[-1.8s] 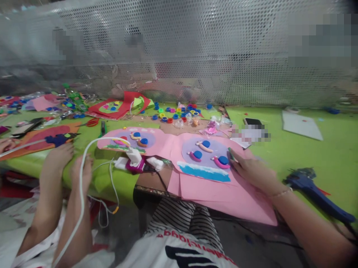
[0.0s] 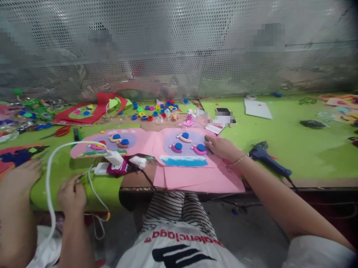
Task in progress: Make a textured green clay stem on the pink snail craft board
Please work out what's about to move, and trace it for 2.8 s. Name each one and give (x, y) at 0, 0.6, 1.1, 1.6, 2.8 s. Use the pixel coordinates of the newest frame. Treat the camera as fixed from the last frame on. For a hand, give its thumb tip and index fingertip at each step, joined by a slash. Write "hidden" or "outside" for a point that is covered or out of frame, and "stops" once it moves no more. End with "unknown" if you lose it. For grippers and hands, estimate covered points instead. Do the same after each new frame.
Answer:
right hand: (205, 142)/(207, 140) (205, 142)/(207, 141) (205, 144)/(207, 139) (207, 144)/(205, 139) (209, 150)/(207, 143)

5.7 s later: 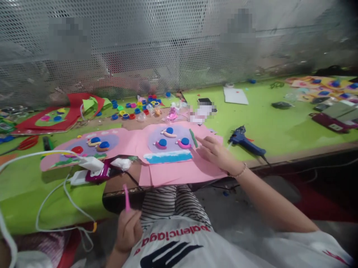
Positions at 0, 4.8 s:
right hand: (202, 146)/(195, 140) (199, 141)/(194, 131)

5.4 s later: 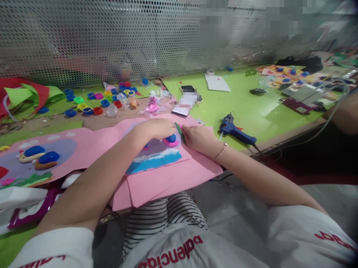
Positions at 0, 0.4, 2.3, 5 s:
right hand: (185, 133)/(187, 136) (187, 134)/(188, 134) (185, 128)/(180, 128) (186, 129)/(184, 130)

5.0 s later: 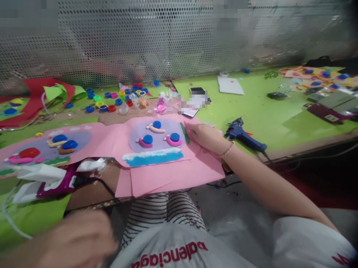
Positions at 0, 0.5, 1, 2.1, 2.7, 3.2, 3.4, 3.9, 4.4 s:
right hand: (190, 130)/(189, 131) (189, 130)/(184, 128) (191, 127)/(186, 125) (188, 127)/(182, 126) (188, 127)/(183, 128) (189, 128)/(186, 131) (189, 130)/(184, 130) stops

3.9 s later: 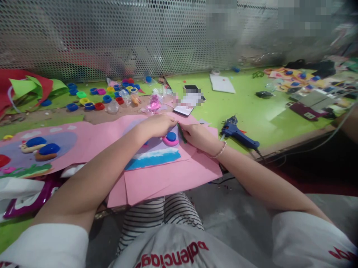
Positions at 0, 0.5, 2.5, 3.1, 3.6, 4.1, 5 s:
right hand: (185, 130)/(179, 128) (185, 131)/(179, 129) (187, 132)/(183, 134) (185, 132)/(180, 131) (189, 128)/(185, 129) (186, 128)/(183, 129) (186, 134)/(181, 132)

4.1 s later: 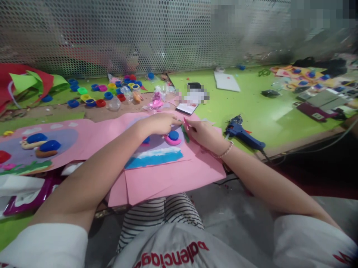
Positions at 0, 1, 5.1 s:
pink plastic sculpting tool: (186, 123) (184, 127) (191, 116)
right hand: (189, 126)/(186, 128) (189, 133)/(184, 131) (195, 121)/(192, 126)

